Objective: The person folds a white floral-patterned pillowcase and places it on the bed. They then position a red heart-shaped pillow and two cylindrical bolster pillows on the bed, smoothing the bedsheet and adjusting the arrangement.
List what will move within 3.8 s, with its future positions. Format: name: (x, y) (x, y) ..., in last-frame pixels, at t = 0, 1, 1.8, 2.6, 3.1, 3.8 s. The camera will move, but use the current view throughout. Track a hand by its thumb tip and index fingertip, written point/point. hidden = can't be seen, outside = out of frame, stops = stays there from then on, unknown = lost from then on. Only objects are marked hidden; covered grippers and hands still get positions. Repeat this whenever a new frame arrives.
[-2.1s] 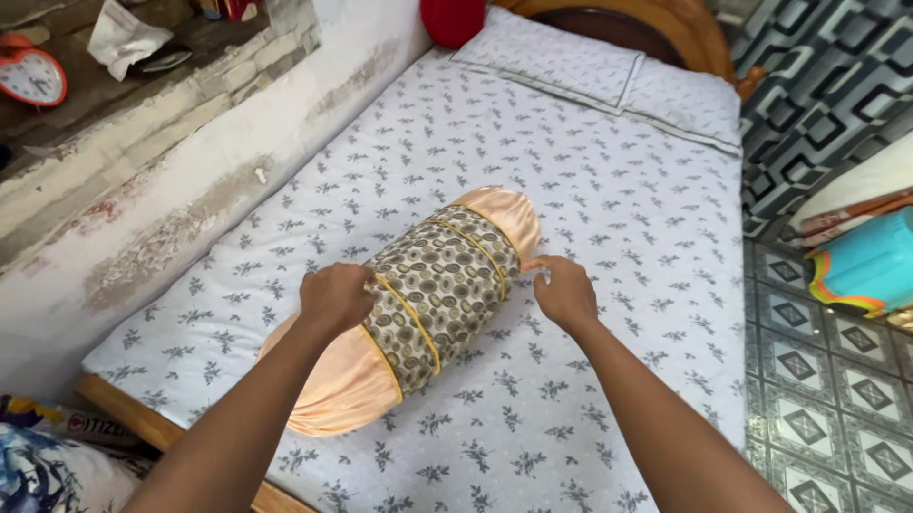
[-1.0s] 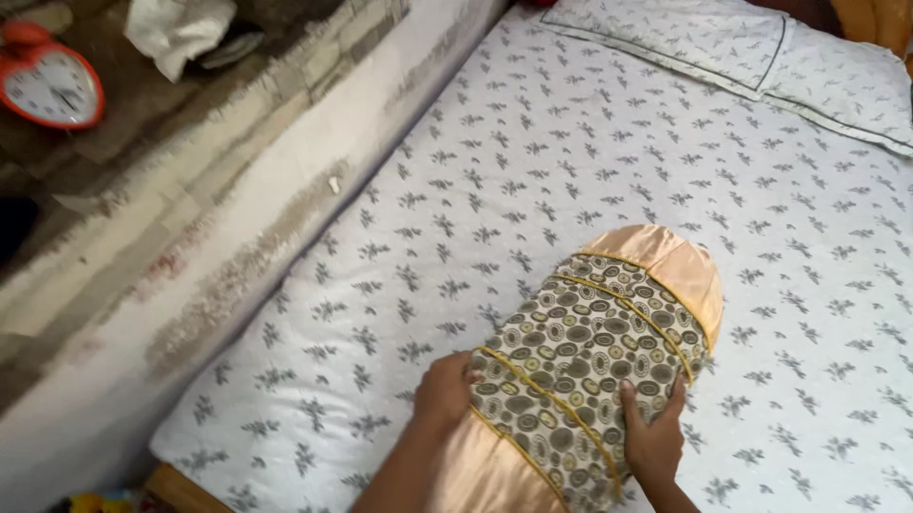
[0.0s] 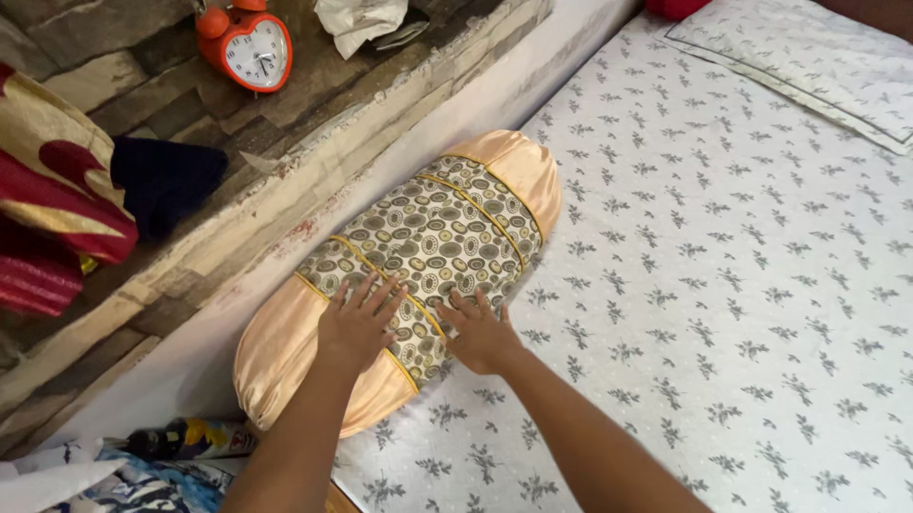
peach bolster with patterned middle: (407, 271) (380, 287) stops
left hand: (395, 338)/(406, 289) outside unknown
right hand: (444, 344)/(441, 304) outside unknown

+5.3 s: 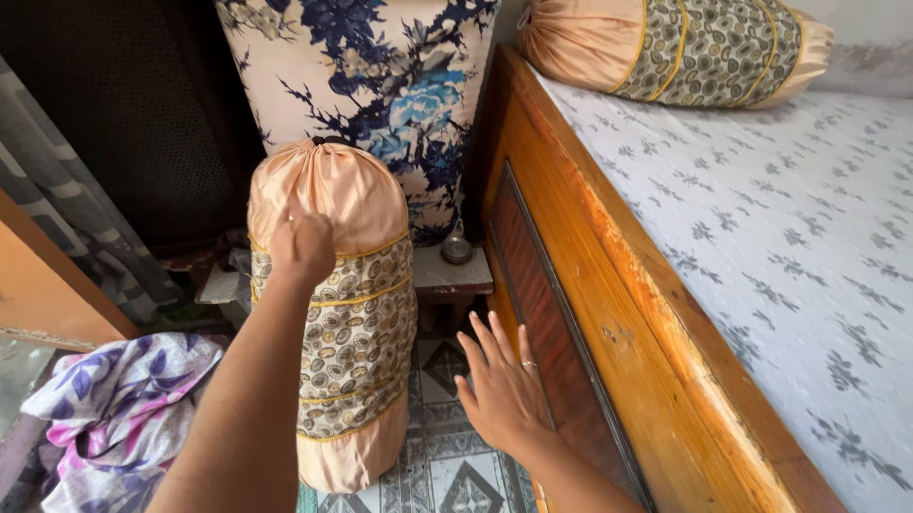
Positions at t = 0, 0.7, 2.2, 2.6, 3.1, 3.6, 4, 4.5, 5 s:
peach bolster with patterned middle: (342, 321) (345, 357) outside outside outside outside outside outside outside
left hand: (318, 238)/(320, 233) (337, 420)/(342, 410) unknown
right hand: (459, 377)/(464, 332) (438, 347)/(422, 243) unknown

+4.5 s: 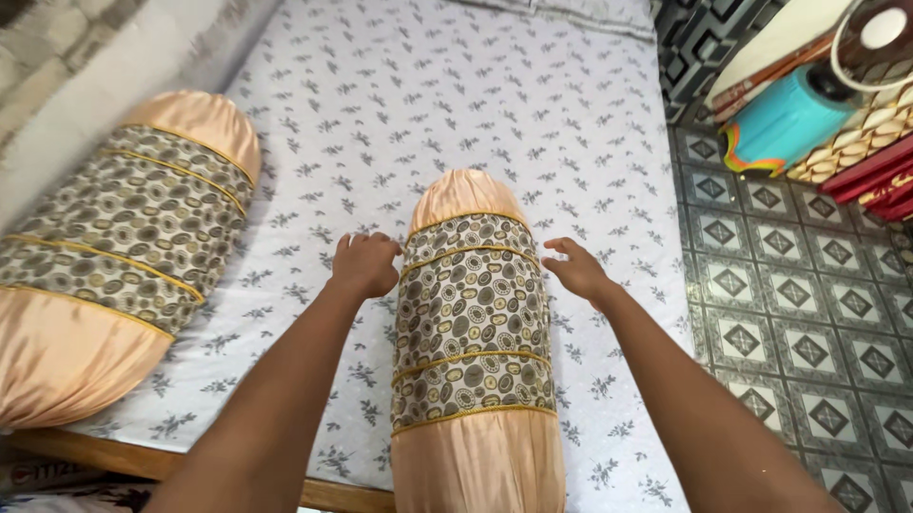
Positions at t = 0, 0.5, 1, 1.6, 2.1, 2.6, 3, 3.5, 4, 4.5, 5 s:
peach bolster with patterned middle: (474, 328) (474, 311) (476, 257) (420, 187) (428, 222) (431, 212) (435, 218) (457, 215) (441, 139) (429, 134) (436, 140)
left hand: (384, 270)/(397, 253) (429, 299)/(404, 304) (434, 210)/(426, 213) (423, 216)/(442, 196) (410, 265)/(402, 229) (407, 254)/(401, 222) (393, 216)/(368, 195) (392, 200)/(391, 210) (389, 139)/(387, 137) (393, 171)/(383, 153) (389, 163)/(376, 165)
right hand: (544, 262)/(546, 248) (517, 291)/(546, 280) (548, 275)/(544, 284) (510, 272)/(515, 263) (410, 263)/(421, 235) (471, 224)/(483, 189) (465, 244)/(503, 250) (505, 243)/(498, 248) (493, 179)/(501, 176) (452, 200)/(474, 187) (461, 188)/(472, 191)

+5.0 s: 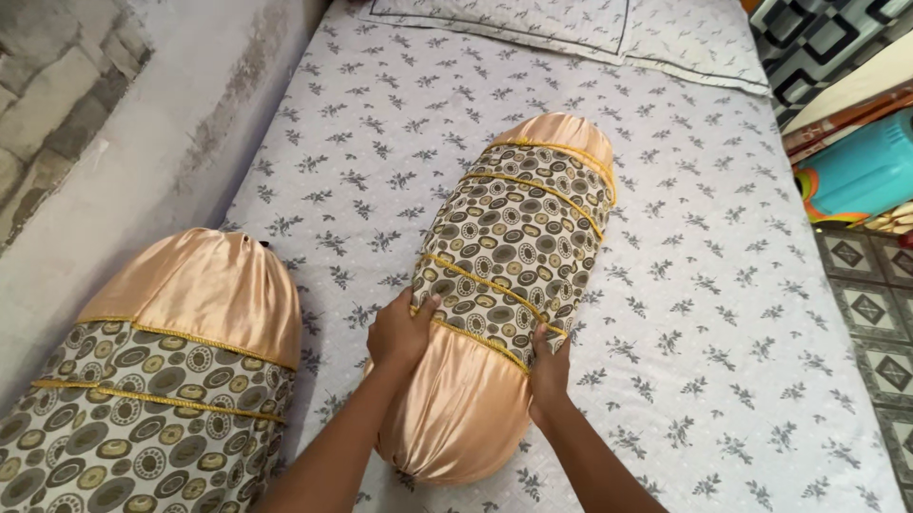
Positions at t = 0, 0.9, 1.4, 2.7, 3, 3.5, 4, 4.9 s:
peach bolster with patterned middle: (506, 264) (361, 135) (315, 124) (275, 123) stops
left hand: (438, 297)/(415, 292) (294, 130)/(262, 95) (289, 217)/(261, 170) (191, 252)/(184, 218) (177, 269)/(195, 240) (334, 498)/(347, 362) unknown
right hand: (540, 327)/(547, 320) (381, 202)/(402, 204) (323, 267)/(319, 207) (409, 303)/(398, 249) (549, 311)/(541, 227) outside/(842, 372) unknown

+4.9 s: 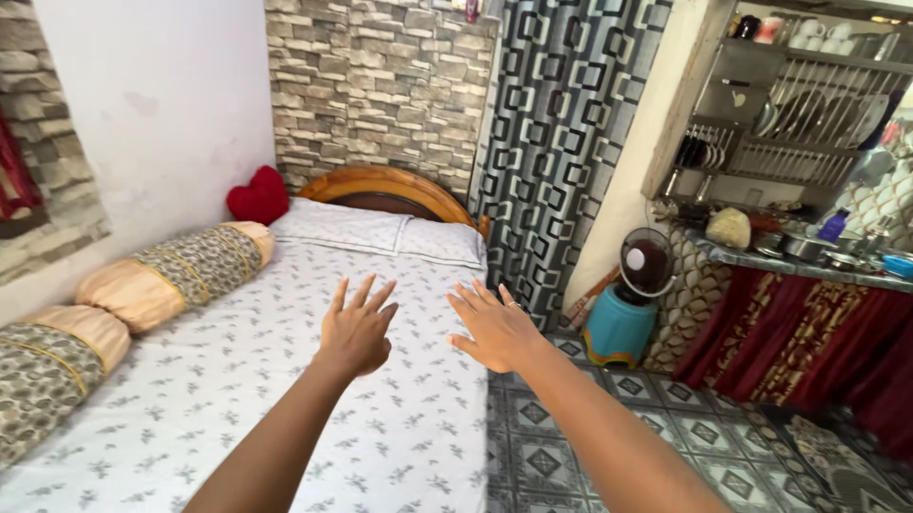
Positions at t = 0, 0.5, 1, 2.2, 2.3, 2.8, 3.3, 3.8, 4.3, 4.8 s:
peach bolster with patterned middle: (193, 268) (193, 268) (193, 268) (193, 268) (193, 268) (193, 268) (193, 268) (193, 268) (168, 263) (179, 259)
left hand: (381, 335)/(391, 303) (347, 335)/(346, 302) (400, 261)/(395, 237) (322, 181)/(313, 167) (312, 183)/(298, 166) (276, 187)/(263, 177) (252, 204)/(241, 196) (232, 254)/(206, 255) (237, 262)/(199, 270) (238, 266)/(209, 262)
right hand: (449, 338)/(450, 293) (458, 338)/(452, 299) (462, 270)/(451, 242) (393, 176)/(378, 160) (381, 165)/(368, 158) (325, 156)/(313, 155) (295, 185)/(277, 177) (264, 241)/(259, 236) (233, 234)/(232, 237) (246, 243)/(232, 236)

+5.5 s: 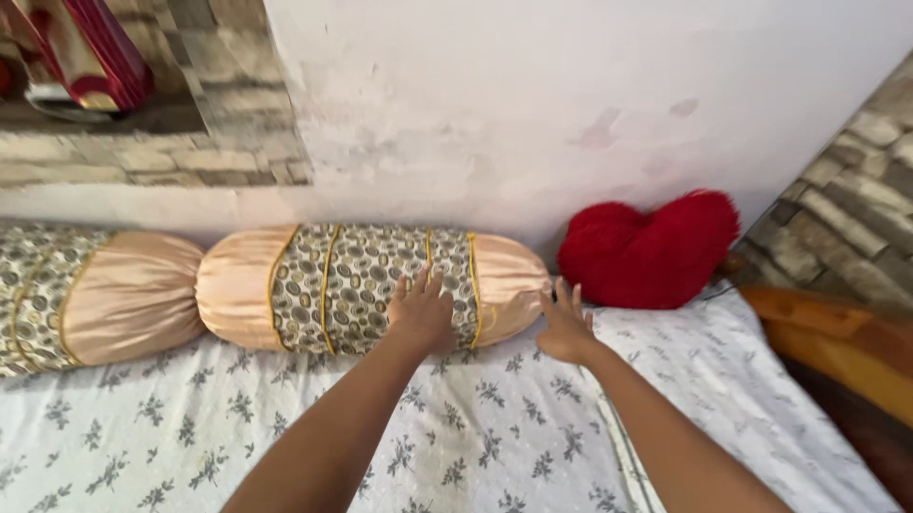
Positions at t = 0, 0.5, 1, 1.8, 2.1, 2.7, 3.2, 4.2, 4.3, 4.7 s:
left hand: (444, 334)/(448, 294) (479, 357)/(505, 257) outside unknown
right hand: (542, 342)/(543, 288) (635, 406)/(628, 307) outside outside unknown

